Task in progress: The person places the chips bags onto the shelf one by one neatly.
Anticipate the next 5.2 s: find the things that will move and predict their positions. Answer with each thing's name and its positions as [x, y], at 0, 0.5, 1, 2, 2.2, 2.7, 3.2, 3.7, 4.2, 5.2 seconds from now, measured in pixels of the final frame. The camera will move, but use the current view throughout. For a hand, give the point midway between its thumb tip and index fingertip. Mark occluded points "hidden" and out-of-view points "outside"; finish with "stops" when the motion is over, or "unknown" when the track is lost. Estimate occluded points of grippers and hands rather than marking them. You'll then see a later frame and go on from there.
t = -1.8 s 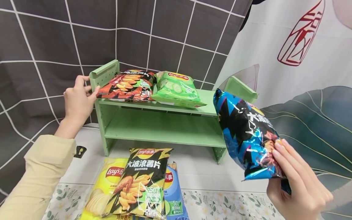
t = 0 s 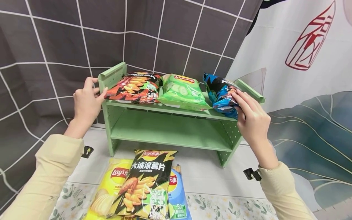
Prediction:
right hand: [241, 98] [238, 95] [234, 101] [229, 108] [230, 108] [229, 109] [229, 111] [216, 120] [193, 144] [150, 201]

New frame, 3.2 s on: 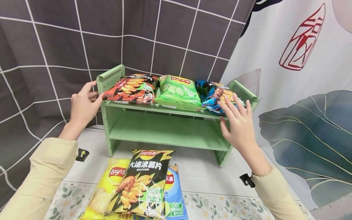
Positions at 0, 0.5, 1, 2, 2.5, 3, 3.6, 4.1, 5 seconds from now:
black and yellow chips bag: [142, 183] [142, 183] [142, 183] [142, 183] [141, 180] [144, 179] [144, 179] [145, 178] [147, 169]
right hand: [223, 110] [209, 118] [187, 142] [145, 198] [142, 203] [149, 201] [146, 198] [148, 192] [160, 174]

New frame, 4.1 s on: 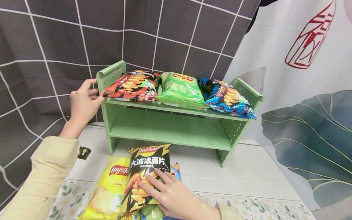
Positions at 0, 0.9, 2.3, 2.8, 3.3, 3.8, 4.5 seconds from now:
black and yellow chips bag: [146, 177] [148, 169] [142, 141] [141, 134] [139, 129] [138, 126] [135, 123]
right hand: [149, 192] [162, 174] [154, 143] [151, 139] [149, 140] [146, 138] [142, 135]

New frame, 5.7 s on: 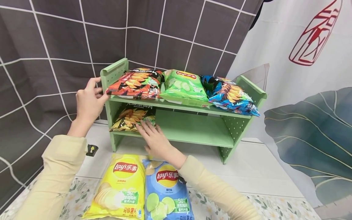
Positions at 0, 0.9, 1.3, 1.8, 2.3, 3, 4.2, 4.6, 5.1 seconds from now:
right hand: [142, 137] [144, 142] [148, 149] [150, 167] [153, 194] [160, 209] [165, 207] [166, 208] [169, 205]

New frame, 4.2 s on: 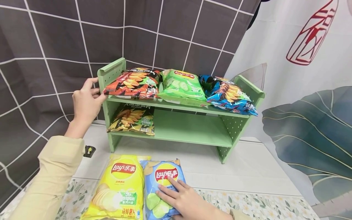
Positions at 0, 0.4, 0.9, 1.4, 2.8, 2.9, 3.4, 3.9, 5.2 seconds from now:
light blue lime chips bag: [166, 189] [165, 189] [166, 189] [166, 188] [172, 173] [174, 170] [175, 148] [176, 138] [173, 130]
right hand: [164, 208] [165, 208] [167, 206] [169, 202] [188, 180] [190, 177] [189, 155] [185, 145] [177, 143]

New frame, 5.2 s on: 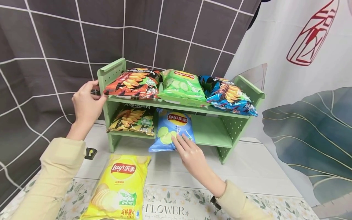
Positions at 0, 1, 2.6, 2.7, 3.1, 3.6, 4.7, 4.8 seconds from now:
light blue lime chips bag: [173, 130] [170, 124] stops
right hand: [177, 143] [177, 136] [177, 133] [177, 134] [175, 137] [168, 142] [126, 195] [123, 201]

